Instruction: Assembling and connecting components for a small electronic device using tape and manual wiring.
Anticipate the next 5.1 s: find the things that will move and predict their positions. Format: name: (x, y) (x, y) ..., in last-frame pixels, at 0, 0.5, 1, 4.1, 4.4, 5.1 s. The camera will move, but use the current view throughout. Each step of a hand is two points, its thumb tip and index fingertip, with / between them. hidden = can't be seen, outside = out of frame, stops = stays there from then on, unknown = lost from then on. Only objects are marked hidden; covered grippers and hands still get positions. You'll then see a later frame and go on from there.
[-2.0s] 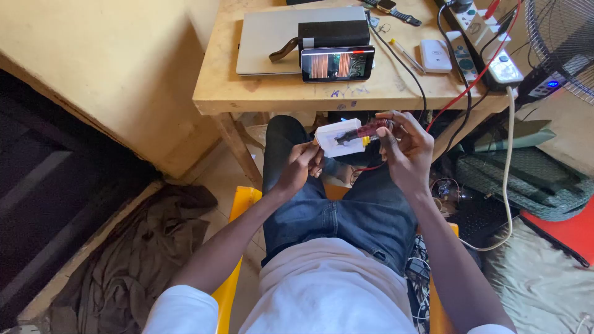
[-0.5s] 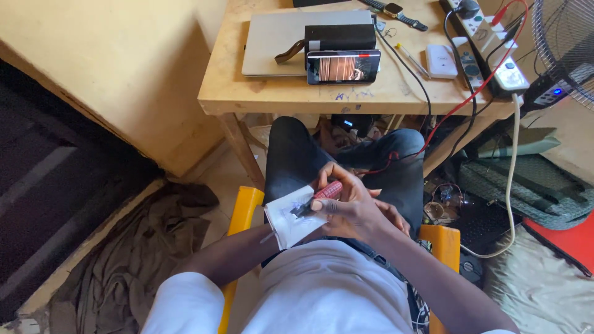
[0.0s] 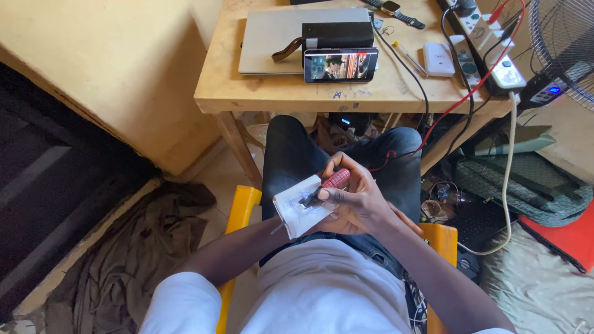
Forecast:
white device bundled with red and yellow screwdrivers: (306, 202) (312, 207) (328, 200) (349, 165) (352, 166) (351, 173)
left hand: (314, 192)/(317, 184) (353, 201)/(359, 193) (342, 169)/(355, 174) (353, 181)/(372, 170) (355, 184)/(372, 173) (359, 194)/(363, 186)
right hand: (313, 192)/(322, 170) (316, 196)/(321, 173) (327, 187)/(331, 164) (459, 278)/(463, 287) (384, 182)/(397, 166) (357, 148)/(355, 135)

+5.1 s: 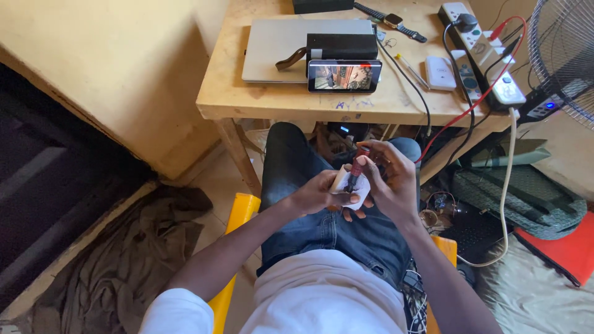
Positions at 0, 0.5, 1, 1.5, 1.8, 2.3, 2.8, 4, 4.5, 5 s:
left hand: (360, 203)/(364, 194) (359, 202)/(364, 194) (360, 202)/(363, 193) (345, 162)/(362, 195) (343, 162)/(361, 195) (349, 170)/(361, 197) (348, 168)/(359, 197) (347, 166)/(359, 195) stops

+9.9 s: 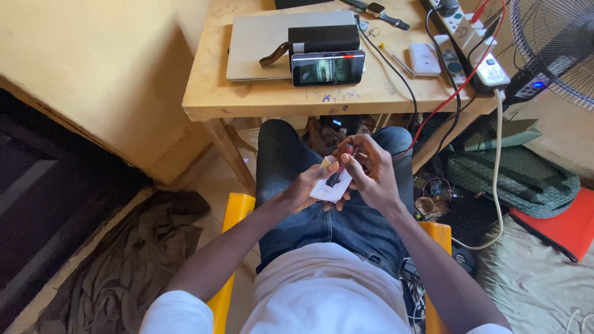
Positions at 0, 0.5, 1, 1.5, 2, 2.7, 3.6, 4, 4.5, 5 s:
white device bundled with red and yellow screwdrivers: (332, 179) (334, 178) (335, 180) (327, 192) (327, 207) (332, 188) stops
left hand: (337, 164)/(349, 183) (341, 183)/(348, 179) (343, 187)/(350, 182) (336, 195)/(338, 192) (332, 205)/(333, 199) (343, 193)/(342, 187) (348, 212)/(337, 185) (343, 211)/(335, 192) (342, 207)/(336, 187) (336, 208)/(333, 191)
right hand: (344, 154)/(340, 143) (342, 156)/(349, 145) (342, 157)/(345, 147) (333, 181)/(334, 162) (332, 196)/(333, 171) (342, 171)/(339, 158) (341, 179)/(345, 172) (333, 197)/(332, 184) (345, 179)/(350, 163) (326, 205)/(326, 192)

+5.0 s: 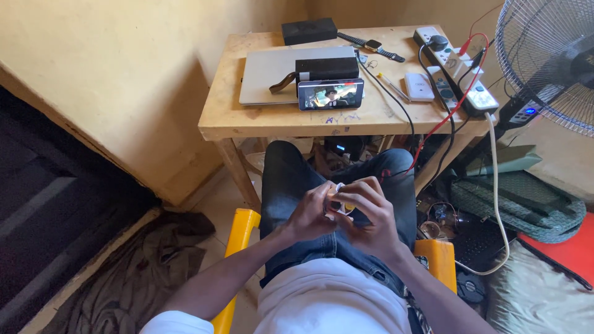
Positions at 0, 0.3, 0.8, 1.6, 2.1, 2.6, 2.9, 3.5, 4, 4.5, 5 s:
white device bundled with red and yellow screwdrivers: (339, 199) (337, 199) (328, 171) (297, 141) (301, 138) (296, 134) (301, 152) (305, 157) (304, 160) (316, 155) (325, 173)
smartphone playing a video: (330, 95) (330, 95) (330, 95) (330, 95) (319, 81) (317, 60) (341, 42) (366, 44) (366, 57) (378, 77) (381, 89)
left hand: (339, 218)/(336, 202) (343, 218)/(337, 199) (336, 170)/(326, 165) (319, 152)/(308, 138) (323, 147)/(302, 116) (319, 142)/(297, 111) (329, 162)/(312, 129) (334, 171)/(318, 135) (329, 176)/(322, 160) (355, 179)/(343, 158) (345, 175)/(340, 148)
right hand: (330, 210)/(330, 197) (343, 192)/(346, 179) (374, 133)/(352, 147) (347, 126)/(353, 129) (360, 133)/(367, 105) (349, 139)/(367, 110) (359, 154)/(373, 123) (373, 166)/(390, 115) (378, 169)/(394, 120) (380, 171)/(396, 125) (382, 170)/(396, 126)

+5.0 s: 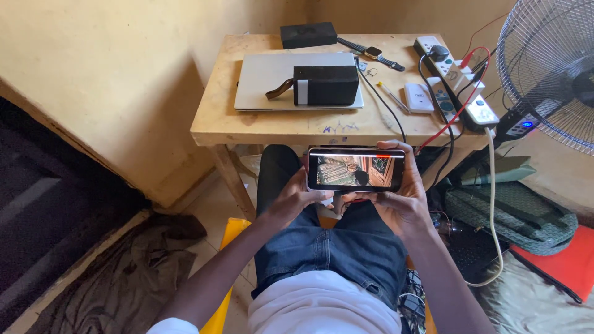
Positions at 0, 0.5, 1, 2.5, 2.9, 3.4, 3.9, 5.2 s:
white device bundled with red and yellow screwdrivers: (314, 190) (318, 196) (312, 193) (295, 117) (297, 112) (283, 127) (290, 127) (290, 125)
smartphone playing a video: (356, 170) (357, 169) (357, 168) (365, 162) (362, 163) (364, 156) (353, 116) (344, 106)
left hand: (335, 194)/(331, 164) (341, 199)/(334, 177) (333, 188)/(325, 173) (312, 110)/(306, 111) (314, 101)/(300, 107) (302, 122)/(297, 109) (314, 130)/(303, 114) (311, 123)/(300, 108)
right hand: (373, 195)/(389, 147) (370, 195)/(385, 146) (369, 195)/(385, 145) (375, 189)/(392, 138) (374, 188)/(391, 139) (373, 182)/(391, 134) (363, 140)/(375, 93) (356, 124)/(371, 76)

